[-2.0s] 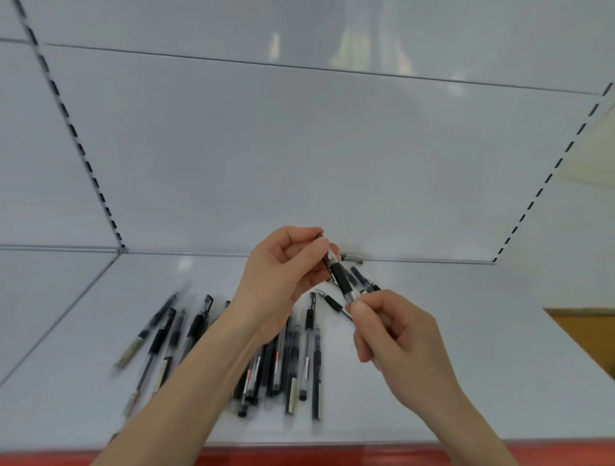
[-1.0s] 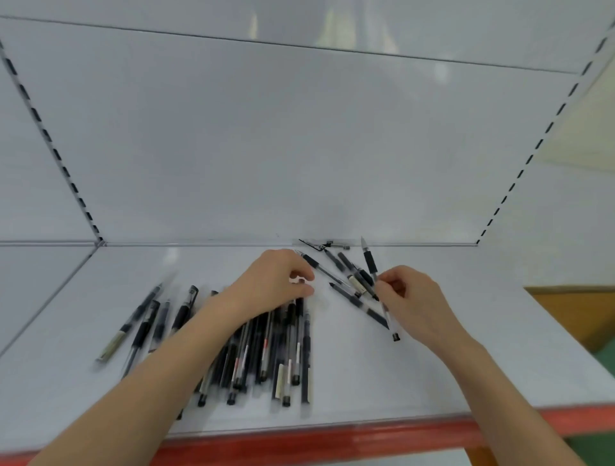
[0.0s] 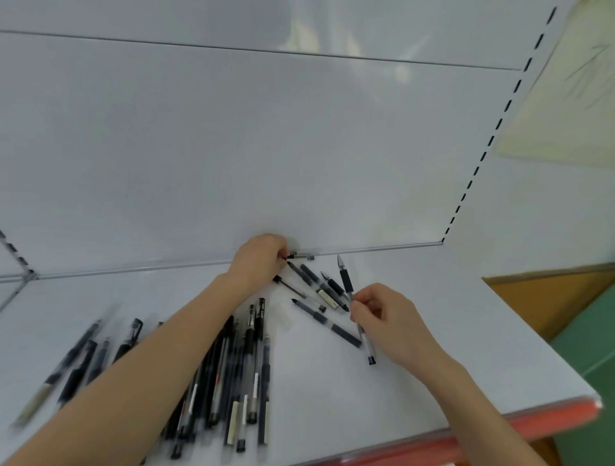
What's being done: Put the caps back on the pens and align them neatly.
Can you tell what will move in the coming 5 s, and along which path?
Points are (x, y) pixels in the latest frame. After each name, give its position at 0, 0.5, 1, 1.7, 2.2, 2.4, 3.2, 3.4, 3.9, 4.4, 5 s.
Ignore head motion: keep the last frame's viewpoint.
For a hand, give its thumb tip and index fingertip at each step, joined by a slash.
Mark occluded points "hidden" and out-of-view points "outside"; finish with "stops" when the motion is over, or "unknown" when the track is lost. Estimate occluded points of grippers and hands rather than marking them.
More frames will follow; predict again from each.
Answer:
clear gel pen with black grip: (356, 309) (299, 307) (283, 309) (217, 368) (228, 380) stops
clear pen cap with black clip: (286, 256) (264, 242) (265, 258) (228, 305) hidden hidden hidden hidden hidden hidden hidden
dark gray rollerball pen: (327, 323) (327, 323) (327, 323) (318, 318) (344, 303) (352, 309) (349, 316) (350, 314) (289, 300) (276, 304) (202, 371)
frosted translucent pen cap: hidden hidden hidden hidden hidden hidden (268, 252) (271, 243) (257, 243) (249, 253) hidden
left hand: (283, 253)/(284, 251) (255, 220)/(258, 227) (257, 238)/(257, 233) (234, 286)/(234, 281) (256, 268)/(256, 263) (258, 252)/(261, 244) (264, 253)/(265, 249) (268, 244)/(268, 241) (250, 226)/(256, 215) (242, 244)/(245, 233) (207, 281)/(214, 275)
right hand: (353, 301)/(350, 307) (299, 308)/(299, 323) (283, 301)/(284, 324) (318, 318)/(321, 316) (342, 293)/(340, 304) (348, 297)/(349, 310) (343, 304)/(346, 316) (345, 302)/(346, 313) (286, 300)/(283, 317) (268, 298)/(273, 323) (269, 318)/(276, 305)

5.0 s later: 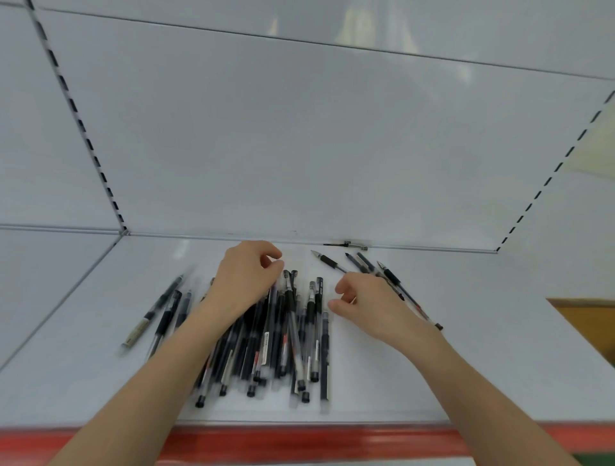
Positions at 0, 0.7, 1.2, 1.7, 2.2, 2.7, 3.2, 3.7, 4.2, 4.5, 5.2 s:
dark gray rollerball pen: (359, 265) (359, 265) (359, 265) (384, 287) (359, 282) (347, 266) (327, 279) (326, 279) (310, 284) (283, 296) hidden
frosted translucent pen cap: hidden (359, 281) (446, 287) (443, 292) (428, 278) (414, 245) (385, 229) (367, 241) (337, 249) (304, 277) hidden
clear gel pen with black grip: (340, 269) (340, 269) (340, 269) (340, 269) (340, 269) (340, 269) (340, 269) (340, 269) (340, 269) (340, 280) (427, 279)
left hand: (277, 254)/(282, 250) (298, 253)/(299, 254) (378, 270)/(375, 274) (381, 274)/(366, 277) (353, 277)/(352, 270) (342, 271)/(347, 277) (332, 279)/(343, 287) (335, 273)/(335, 287) (313, 278)/(315, 285) (284, 285)/(280, 286) (350, 242)/(355, 243)
right hand: (329, 295)/(333, 286) (361, 285)/(360, 287) (448, 294)/(447, 293) (445, 303)/(446, 301) (430, 286)/(434, 277) (427, 237)/(422, 225) (397, 214)/(388, 202) (377, 227)/(367, 217) (362, 236)/(354, 231) (337, 288)/(349, 282) (420, 297)/(421, 283)

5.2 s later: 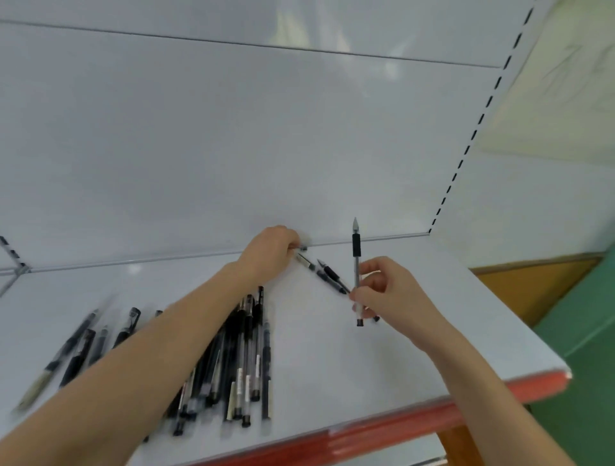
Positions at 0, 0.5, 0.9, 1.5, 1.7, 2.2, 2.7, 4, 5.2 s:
clear gel pen with black grip: (357, 273) (360, 280) (345, 278) (286, 300) (286, 304) (269, 341) (340, 341) stops
clear pen cap with black clip: (298, 248) (296, 251) (280, 226) (257, 229) (259, 238) (256, 281) (334, 291) stops
dark gray rollerball pen: (322, 275) (322, 275) (322, 275) (322, 275) (322, 275) (322, 275) (314, 272) (371, 261) (313, 281)
frosted translucent pen cap: hidden hidden hidden hidden hidden hidden hidden (307, 243) (268, 205)
left hand: (288, 244)/(294, 244) (297, 250)/(296, 249) (279, 213)/(285, 205) (246, 220)/(245, 209) (247, 230)/(246, 219) (252, 272)/(254, 267) (251, 273)/(249, 265) (301, 241)/(299, 240) (263, 202)/(276, 185)
right hand: (354, 291)/(354, 277) (352, 288)/(355, 287) (339, 283)/(333, 284) (270, 281)/(264, 298) (265, 286)/(259, 305) (294, 293)/(298, 313) (323, 275)/(322, 278) (364, 258)/(359, 260) (301, 260)/(291, 269)

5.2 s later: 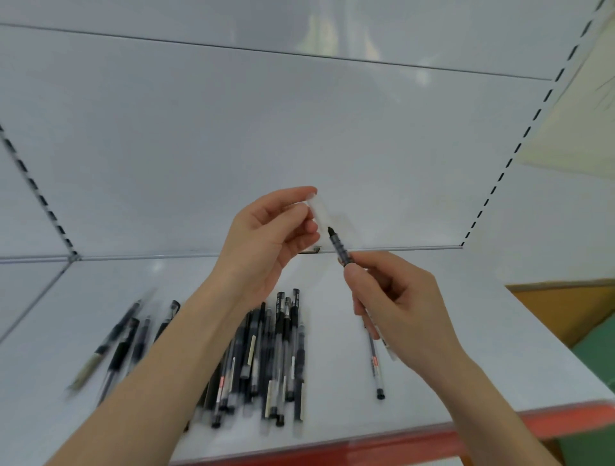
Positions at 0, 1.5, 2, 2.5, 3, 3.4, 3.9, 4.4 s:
clear gel pen with black grip: (373, 354) (373, 354) (373, 354) (386, 318) (407, 323) (402, 321) (379, 308) (369, 312)
clear pen cap with black clip: (365, 299) (365, 299) (365, 299) (371, 270) (392, 276) (388, 273) (365, 252) (342, 253)
dark gray rollerball pen: (359, 288) (356, 293) (329, 371) stops
frosted translucent pen cap: (318, 210) (325, 236) (335, 319) stops
clear pen cap with black clip: (311, 251) (311, 251) (311, 251) (311, 251) (316, 250) (317, 257) (331, 244) (323, 256)
left hand: (308, 207)/(322, 192) (322, 225)/(326, 219) (324, 279)/(327, 275) (300, 252)/(299, 247) (310, 248)/(308, 248) (314, 252)/(312, 248) (332, 234)/(349, 231) (340, 227)/(352, 238)
right hand: (345, 267)/(337, 274) (341, 268)/(344, 292) (366, 313)/(384, 330) (382, 312)/(381, 317) (402, 315)/(401, 320) (400, 314)/(398, 320) (378, 305)/(370, 308) (361, 293)/(353, 309)

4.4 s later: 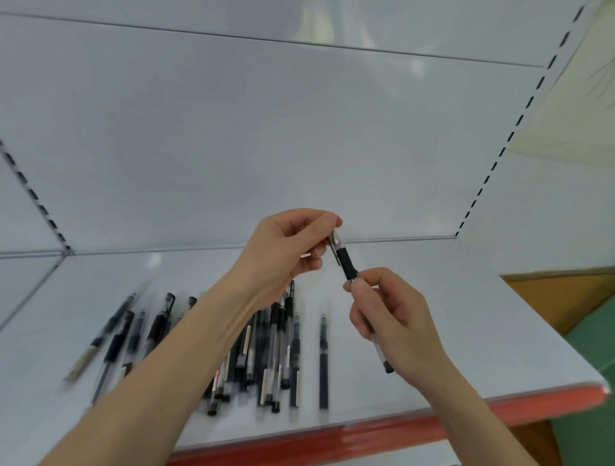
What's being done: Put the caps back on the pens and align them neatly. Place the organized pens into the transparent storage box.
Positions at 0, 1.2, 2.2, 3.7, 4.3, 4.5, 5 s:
clear gel pen with black grip: (361, 300) (365, 327) (365, 327) (330, 294) (75, 296) outside hidden
clear pen cap with black clip: (334, 242) (324, 297) hidden (304, 259) (67, 218) outside hidden
clear gel pen with black grip: hidden (370, 269) (355, 297) (323, 336) hidden hidden hidden
clear pen cap with black clip: (315, 245) (296, 231) (326, 239) (318, 293) hidden hidden hidden
bunch of black and clear pens: hidden hidden (228, 360) (228, 320) outside hidden hidden
left hand: (333, 216)/(344, 227) (287, 215)/(286, 211) (324, 226)/(322, 219) (246, 307)/(228, 307) (7, 308)/(5, 311) outside unknown
right hand: (353, 281)/(346, 296) (367, 263)/(365, 271) (342, 278)/(346, 299) (327, 289)/(325, 299) (90, 280)/(75, 295) outside unknown

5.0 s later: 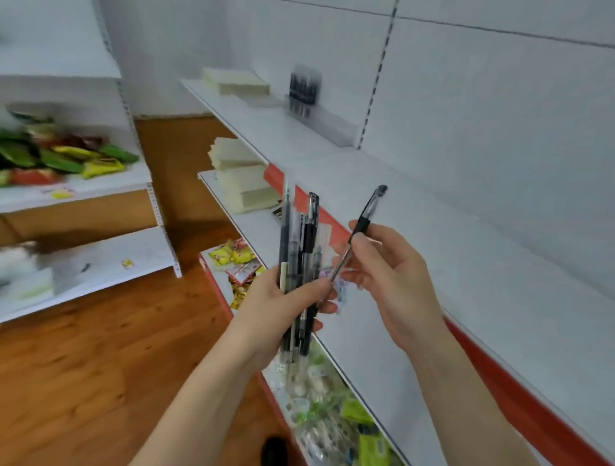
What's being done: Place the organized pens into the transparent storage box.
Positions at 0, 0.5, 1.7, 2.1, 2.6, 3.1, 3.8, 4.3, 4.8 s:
clear gel pen with black grip: (353, 242) (257, 120) (336, 81) (340, 99) (314, 84) stops
clear pen cap with black clip: (375, 200) (272, 98) (358, 71) (358, 89) (340, 83) stops
bunch of black and clear pens: (299, 274) (172, 148) (243, 65) (255, 63) (263, 60) (261, 62) (255, 63) (258, 64) (260, 68)
dark rollerball pen with frosted cap: hidden hidden (271, 92) (282, 93) (291, 92) (322, 76) (318, 101) (296, 75) (296, 75)
capped clear gel pen with black grip: hidden hidden (268, 73) (282, 75) (291, 74) (284, 80) (280, 82) (297, 76) (345, 87)
left hand: (330, 277)/(330, 271) (194, 147)/(193, 149) (270, 86)/(272, 83) (283, 82)/(285, 79) (290, 82)/(293, 79) (284, 83)/(287, 81) (278, 85)/(281, 82) (283, 87)/(285, 86) (284, 90)/(286, 88)
right hand: (352, 238)/(342, 229) (260, 115)/(257, 110) (345, 82)/(345, 82) (344, 99)/(346, 104) (323, 79)/(325, 85) (328, 61)/(324, 60) (319, 88)/(321, 91) (305, 59)/(305, 62) (351, 73)/(355, 75)

